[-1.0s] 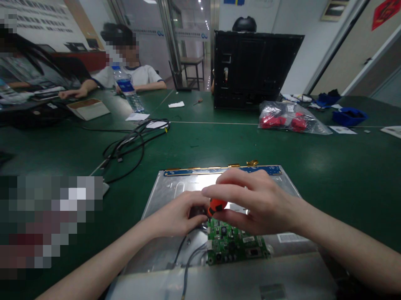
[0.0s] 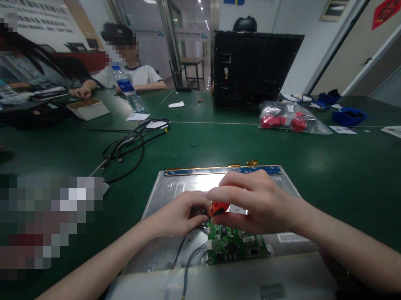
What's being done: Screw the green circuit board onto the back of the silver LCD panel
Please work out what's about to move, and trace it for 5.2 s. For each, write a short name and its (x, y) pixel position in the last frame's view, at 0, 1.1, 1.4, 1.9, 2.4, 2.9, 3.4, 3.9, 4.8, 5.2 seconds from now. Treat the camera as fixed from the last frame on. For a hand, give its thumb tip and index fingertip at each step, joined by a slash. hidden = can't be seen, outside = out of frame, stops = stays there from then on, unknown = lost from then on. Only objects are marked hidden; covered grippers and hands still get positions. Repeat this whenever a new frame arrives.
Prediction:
right hand: (217, 221)/(210, 202) (219, 215)/(203, 196) (227, 206)/(203, 188) (216, 220)/(207, 201) (225, 209)/(202, 188) (217, 220)/(206, 197) (224, 209)/(206, 194) (224, 211)/(203, 194) (224, 208)/(204, 192) (223, 208)/(206, 193)

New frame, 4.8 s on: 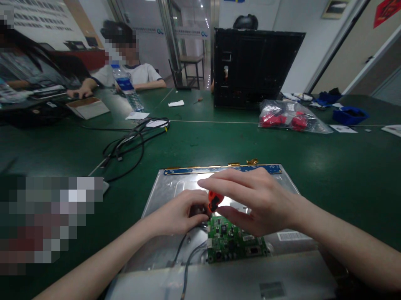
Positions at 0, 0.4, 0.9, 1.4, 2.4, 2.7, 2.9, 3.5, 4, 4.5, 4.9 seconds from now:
right hand: (224, 207)/(204, 191) (222, 207)/(206, 192) (224, 208)/(206, 190) (220, 209)/(208, 191) (217, 213)/(208, 196) (221, 200)/(207, 185) (219, 205)/(210, 189) (221, 208)/(205, 192) (225, 200)/(202, 181) (219, 210)/(211, 195) (217, 217)/(214, 193)

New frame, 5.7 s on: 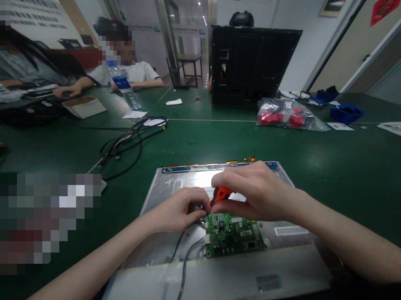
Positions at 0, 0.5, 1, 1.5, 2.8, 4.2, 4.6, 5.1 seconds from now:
orange and black screwdriver: (219, 196) (218, 193) (219, 196) (219, 197) (224, 193) (222, 189) stops
right hand: (212, 212)/(217, 194) (220, 202)/(210, 188) (216, 210)/(215, 194) (213, 210)/(212, 194) (209, 207)/(225, 191) (221, 197)/(208, 174) (213, 203)/(207, 174) (213, 203)/(207, 174)

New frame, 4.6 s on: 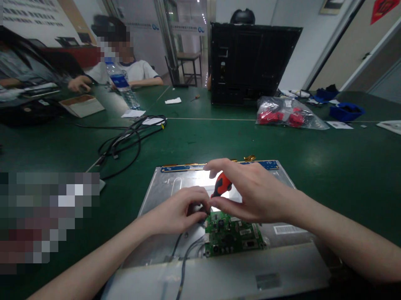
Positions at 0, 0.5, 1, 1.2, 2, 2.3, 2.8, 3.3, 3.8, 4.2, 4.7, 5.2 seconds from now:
orange and black screwdriver: (221, 187) (220, 187) (221, 187) (220, 187) (213, 188) (214, 189) (211, 191) (208, 191) (211, 192) (218, 193) (218, 188) (217, 189)
left hand: (205, 215)/(208, 215) (202, 211)/(205, 217) (204, 202)/(206, 210) (205, 204)/(205, 210) (203, 205)/(203, 211) (205, 209)/(204, 212) (205, 212)/(206, 214) (205, 210)/(206, 216) stops
right hand: (212, 202)/(206, 173) (212, 202)/(206, 173) (213, 195)/(204, 169) (214, 195)/(204, 170) (213, 200)/(197, 170) (212, 198)/(196, 173) (216, 201)/(200, 181) (219, 194)/(195, 176) (218, 198)/(199, 185) (209, 205)/(212, 191) (213, 200)/(207, 179) (222, 205)/(208, 185)

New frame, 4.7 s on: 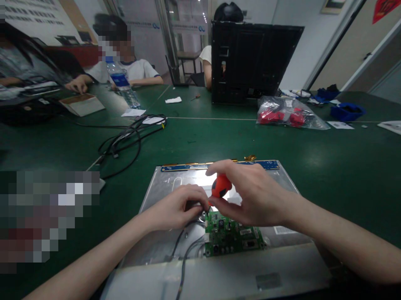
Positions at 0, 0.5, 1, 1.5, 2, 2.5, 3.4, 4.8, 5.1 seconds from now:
right hand: (213, 200)/(208, 179) (222, 205)/(208, 184) (209, 204)/(208, 180) (219, 198)/(204, 173) (208, 207)/(196, 177) (218, 198)/(203, 172) (218, 203)/(204, 178) (216, 202)/(205, 174) (212, 200)/(206, 176)

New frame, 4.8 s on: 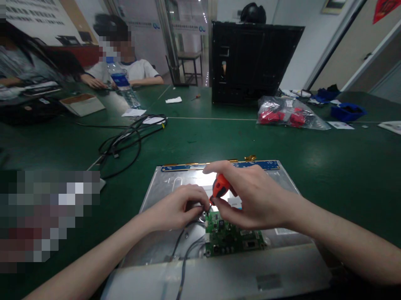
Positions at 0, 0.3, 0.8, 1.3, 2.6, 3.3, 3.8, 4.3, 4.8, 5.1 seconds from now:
right hand: (217, 203)/(206, 174) (212, 200)/(206, 176) (213, 204)/(206, 179) (218, 197)/(198, 170) (220, 202)/(207, 183) (216, 202)/(208, 182) (222, 199)/(208, 179) stops

